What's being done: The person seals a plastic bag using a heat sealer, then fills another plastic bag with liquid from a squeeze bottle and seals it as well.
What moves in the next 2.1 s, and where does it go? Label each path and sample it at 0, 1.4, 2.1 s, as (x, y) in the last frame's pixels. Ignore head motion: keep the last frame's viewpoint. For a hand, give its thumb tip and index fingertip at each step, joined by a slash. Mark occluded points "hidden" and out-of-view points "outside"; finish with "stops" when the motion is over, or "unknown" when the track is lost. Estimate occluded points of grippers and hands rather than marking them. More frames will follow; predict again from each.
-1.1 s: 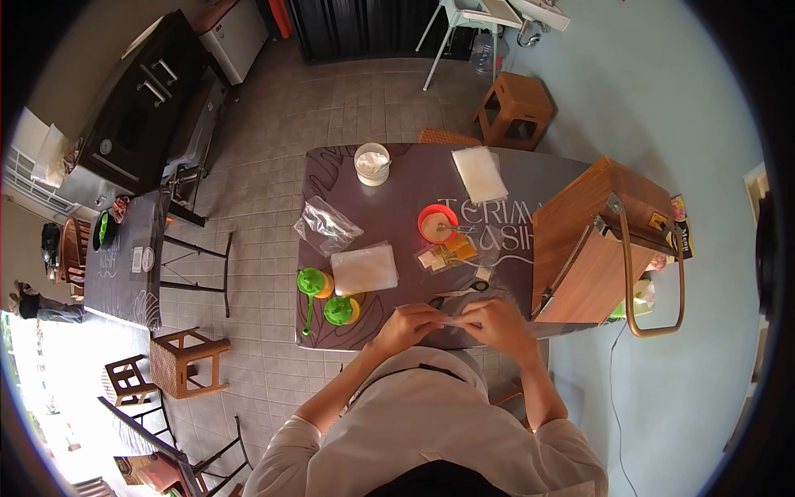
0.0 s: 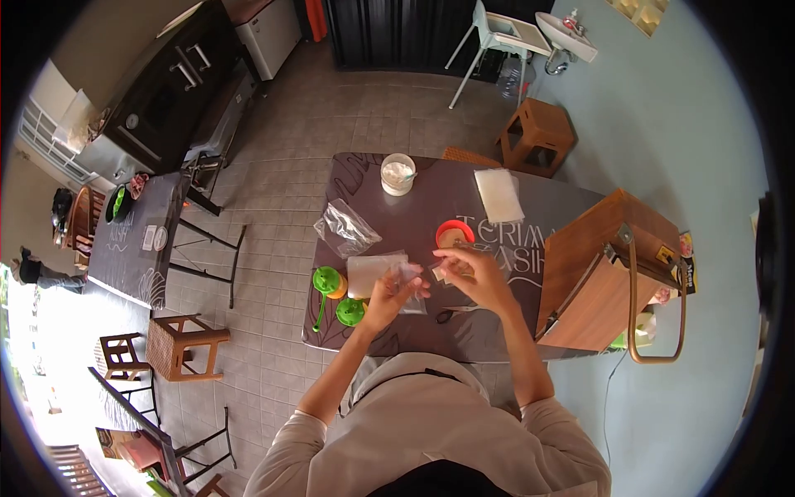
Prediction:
small clear plastic bag: (411, 281) (275, 333) (334, 305)
squeeze bottle with green cap: (352, 312) (355, 303) (362, 261)
left hand: (418, 280)/(420, 270) (274, 331)/(275, 325) (322, 311)/(320, 300)
right hand: (443, 276)/(438, 256) (345, 318)/(352, 289) (373, 276)/(343, 237)

